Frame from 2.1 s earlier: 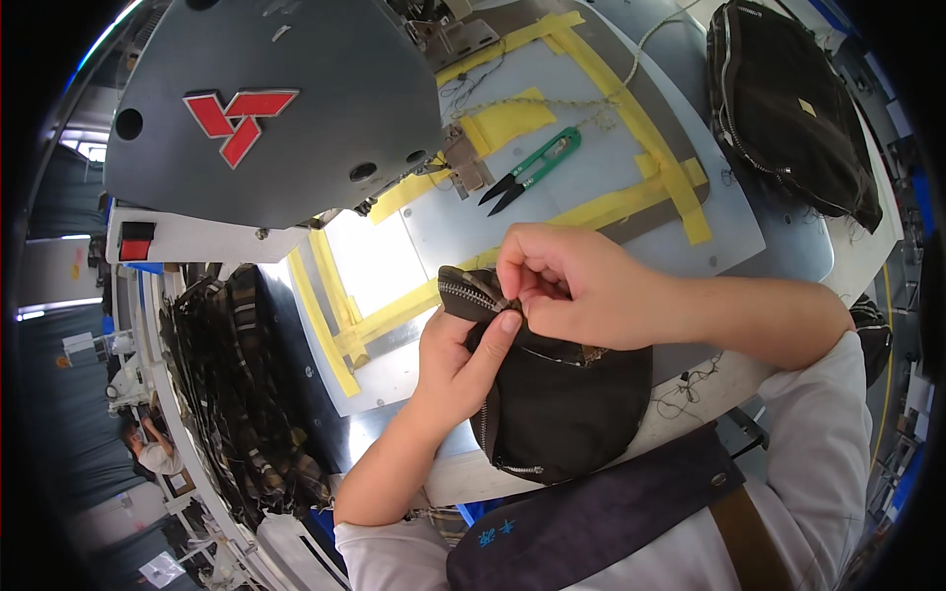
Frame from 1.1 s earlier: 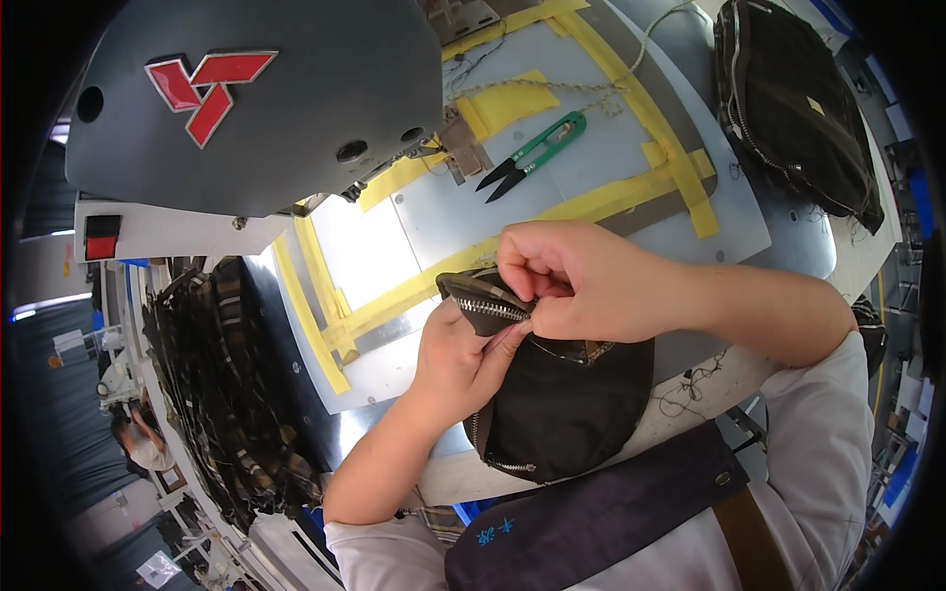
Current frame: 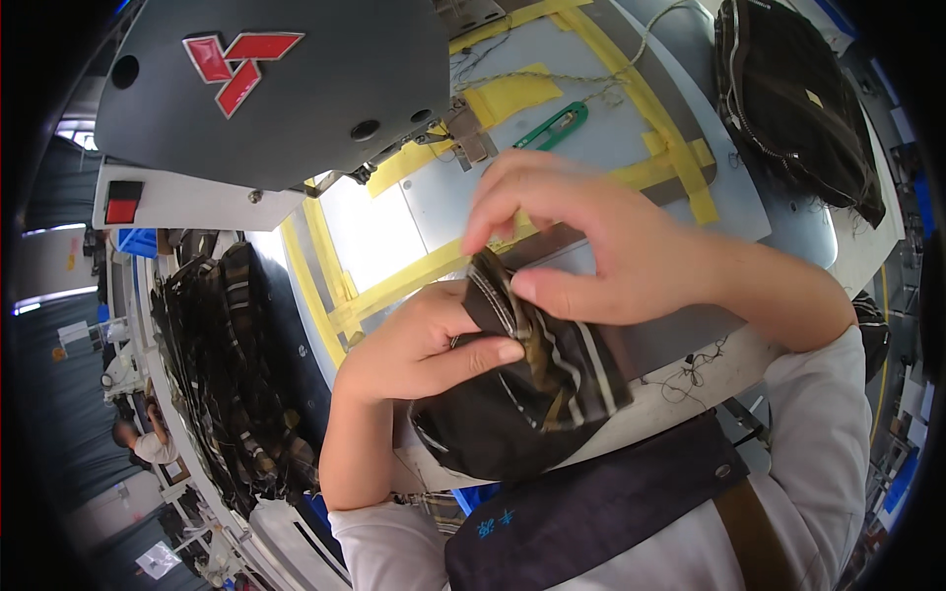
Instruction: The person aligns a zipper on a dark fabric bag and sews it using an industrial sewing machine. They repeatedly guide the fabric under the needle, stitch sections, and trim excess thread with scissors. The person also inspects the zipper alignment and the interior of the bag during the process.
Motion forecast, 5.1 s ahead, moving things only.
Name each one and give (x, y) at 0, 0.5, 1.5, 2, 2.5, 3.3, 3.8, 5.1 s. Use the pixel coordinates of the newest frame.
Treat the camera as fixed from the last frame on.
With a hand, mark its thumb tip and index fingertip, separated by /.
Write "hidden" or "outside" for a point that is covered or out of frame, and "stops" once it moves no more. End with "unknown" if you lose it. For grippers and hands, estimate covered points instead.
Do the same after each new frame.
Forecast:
dark zippered bag with plaid lining: (525, 387) (481, 331) (493, 327) (487, 331) (488, 344) (483, 341) (486, 341) (489, 327)
left hand: (515, 358)/(514, 342) (462, 291)/(461, 282) (483, 289)/(474, 278) (485, 292)/(458, 275) (493, 298)/(469, 289) (485, 297)/(462, 284) (495, 297)/(473, 287) (486, 277)/(474, 268)
right hand: (512, 291)/(487, 256) (490, 267)/(509, 248) (509, 289)/(506, 259) (509, 288)/(498, 270) (511, 286)/(489, 272) (506, 296)/(472, 262) (516, 294)/(481, 272) (509, 280)/(514, 270)

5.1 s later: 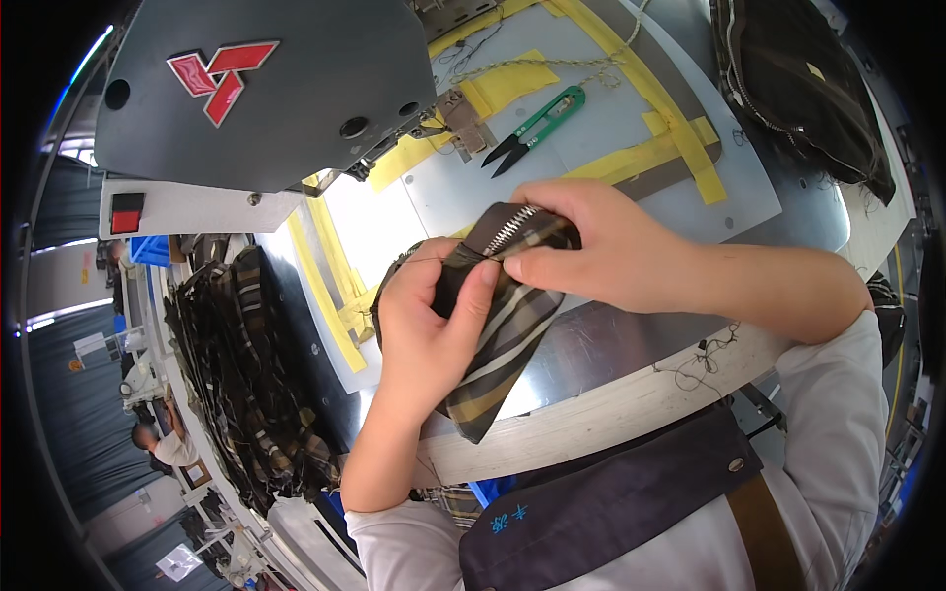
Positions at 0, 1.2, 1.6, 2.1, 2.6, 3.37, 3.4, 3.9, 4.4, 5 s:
dark zippered bag with plaid lining: (495, 318) (501, 322) (500, 370) (439, 378) (568, 326) (576, 323) (577, 323) (576, 326) (570, 324) (569, 331)
left hand: (490, 267)/(478, 259) (490, 291)/(486, 261) (447, 315)/(471, 257) (432, 323)/(424, 281) (470, 239)/(453, 232) (511, 257)/(505, 245) (512, 257)/(505, 244) (517, 256)/(507, 246) (503, 250)/(501, 228) (514, 254)/(512, 244)
right hand: (512, 269)/(518, 259) (497, 264)/(515, 267) (515, 254)/(496, 291) (505, 207)/(472, 205) (503, 209)/(506, 207) (521, 214)/(532, 219) (519, 214)/(531, 219) (515, 227)/(528, 228) (518, 201)/(523, 206) (520, 225)/(530, 225)

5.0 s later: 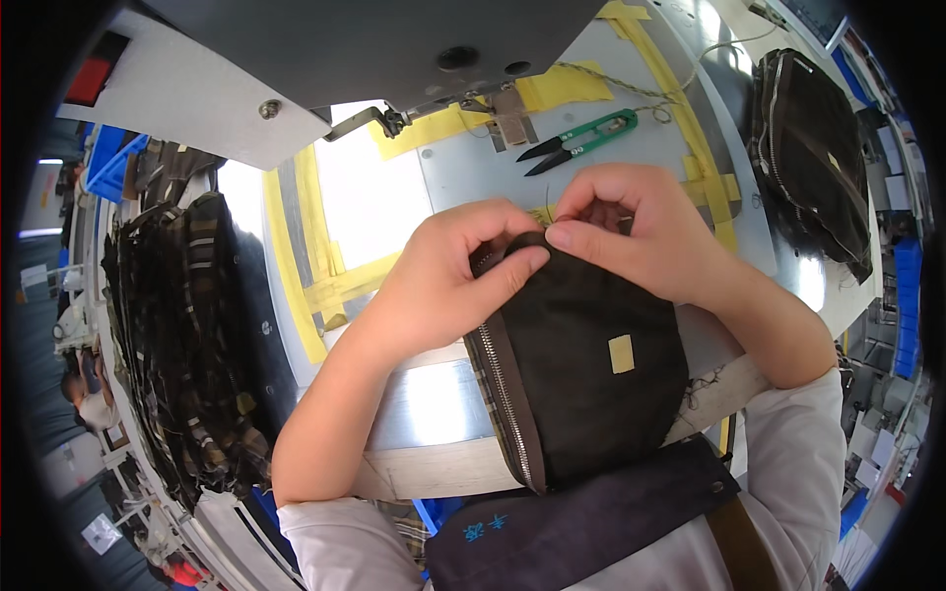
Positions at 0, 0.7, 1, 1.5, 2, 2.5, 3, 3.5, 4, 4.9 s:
dark zippered bag with plaid lining: (579, 355) (548, 359) (550, 357) (557, 359) (558, 373) (566, 374) (593, 281) (629, 289) (650, 286) (655, 285)
green thread snips: (581, 140) (581, 140) (581, 140) (581, 140) (581, 140) (581, 140) (589, 182) (596, 231) (601, 287) (609, 293)
left hand: (532, 263)/(528, 250) (520, 268)/(517, 241) (522, 269)/(519, 242) (526, 260)/(524, 246) (531, 261)/(529, 256) (534, 270)/(525, 266) (452, 184)/(474, 176) (533, 257)/(521, 249) (527, 268)/(519, 263) (533, 276)/(523, 267)
right hand: (555, 234)/(559, 235) (563, 223)/(572, 236) (563, 225)/(571, 238) (554, 210)/(559, 229) (549, 218)/(550, 232) (546, 226)/(551, 237) (591, 135)/(573, 110) (689, 221)/(647, 237) (576, 293)/(592, 316) (569, 297)/(587, 311)

